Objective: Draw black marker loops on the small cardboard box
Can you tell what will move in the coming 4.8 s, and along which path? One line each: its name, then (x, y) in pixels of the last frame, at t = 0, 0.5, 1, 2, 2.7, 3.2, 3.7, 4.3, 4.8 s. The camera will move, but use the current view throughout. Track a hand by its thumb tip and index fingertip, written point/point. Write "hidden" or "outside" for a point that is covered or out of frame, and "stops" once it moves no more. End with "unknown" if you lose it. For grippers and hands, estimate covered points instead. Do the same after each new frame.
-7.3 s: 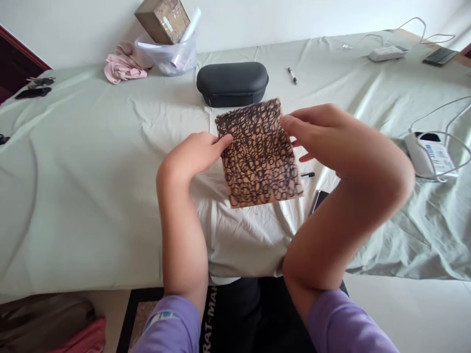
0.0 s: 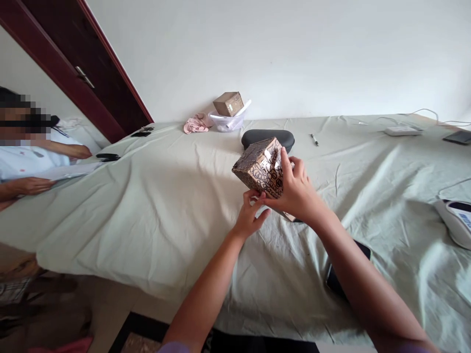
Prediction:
small cardboard box with black loops: (263, 172) (273, 179) (266, 181) (262, 186) (256, 184) (265, 188) stops
black marker: (313, 219) (313, 219) (313, 219) (313, 219) (312, 212) (318, 211) (336, 204) (297, 185) (279, 171)
black marker cap: (296, 219) (296, 219) (296, 219) (296, 219) (299, 205) stops
left hand: (268, 211)/(267, 192) (257, 202)/(245, 189) (251, 203)/(246, 192) (260, 205)/(234, 175) (247, 199)/(233, 175) (253, 203)/(238, 175) (253, 202)/(239, 175) (255, 201)/(242, 174) (256, 199)/(242, 174)

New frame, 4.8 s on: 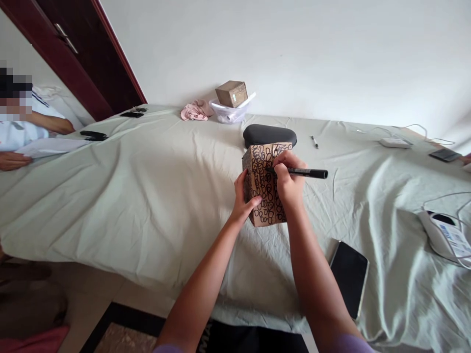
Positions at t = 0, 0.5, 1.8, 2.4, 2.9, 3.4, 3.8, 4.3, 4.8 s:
black marker: (300, 172) (309, 173) (313, 212) (314, 207) (333, 202) (332, 206) (342, 212) (340, 217) (318, 220)
black marker cap: (298, 209) (298, 209) (298, 209) (300, 199) (325, 217) (319, 220) (328, 222) (330, 226) (312, 218)
left hand: (261, 198)/(246, 170) (260, 198)/(246, 171) (249, 195)/(245, 175) (253, 198)/(248, 175) stops
right hand: (277, 166)/(278, 172) (280, 162)/(280, 168) (315, 215)/(303, 208) (308, 206)/(303, 204) (347, 198)/(329, 197) (350, 198)/(330, 199) (356, 199)/(341, 213) (342, 205)/(334, 209) (307, 217)/(308, 212)

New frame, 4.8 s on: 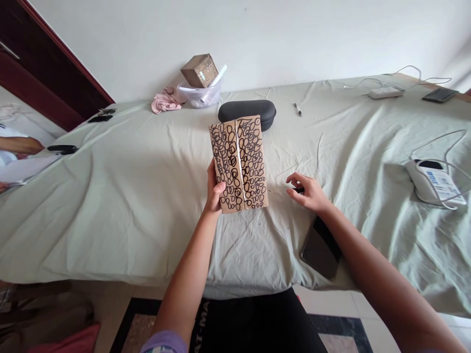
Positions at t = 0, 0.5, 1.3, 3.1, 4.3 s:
black marker cap: (295, 190) (289, 191) (282, 185) (280, 190) (280, 190)
black smartphone: (322, 249) (322, 249) (322, 249) (288, 150) (283, 157)
right hand: (288, 190)/(289, 185) (279, 193)/(285, 189) (289, 189)/(281, 184) (284, 162)/(297, 146) (294, 157)/(291, 159)

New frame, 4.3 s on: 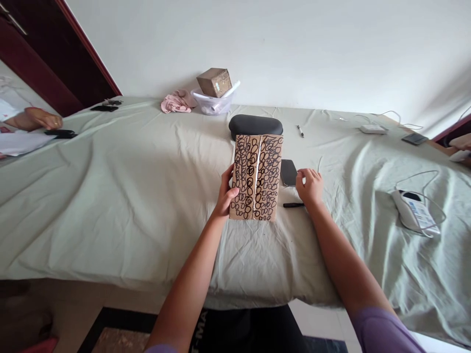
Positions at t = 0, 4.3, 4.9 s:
small cardboard box with black loops: (255, 177) (239, 183) (247, 167)
left hand: (236, 188)/(235, 166) (211, 177)/(231, 174) (242, 192)/(230, 169)
right hand: (299, 174)/(295, 176) (273, 187)/(268, 170) (256, 204)/(279, 163)

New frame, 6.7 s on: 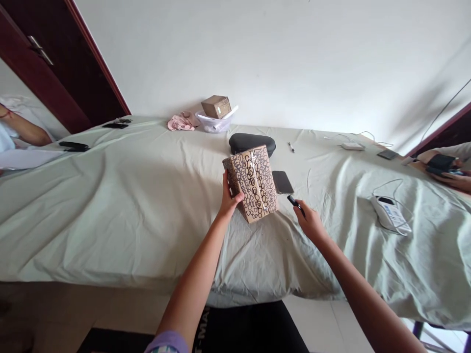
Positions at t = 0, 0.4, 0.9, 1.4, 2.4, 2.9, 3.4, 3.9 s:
black marker: (300, 207) (292, 213) (307, 212) (304, 199) (307, 213) (306, 214) (308, 214) (314, 203)
black marker cap: (291, 200) (282, 208) stops
right hand: (294, 207)/(291, 203) (286, 212)/(284, 211) (301, 205)/(292, 199) (293, 194)/(285, 191) (288, 207)/(284, 209) (286, 208)/(282, 209) (288, 209)/(284, 211) (304, 201)/(303, 196)

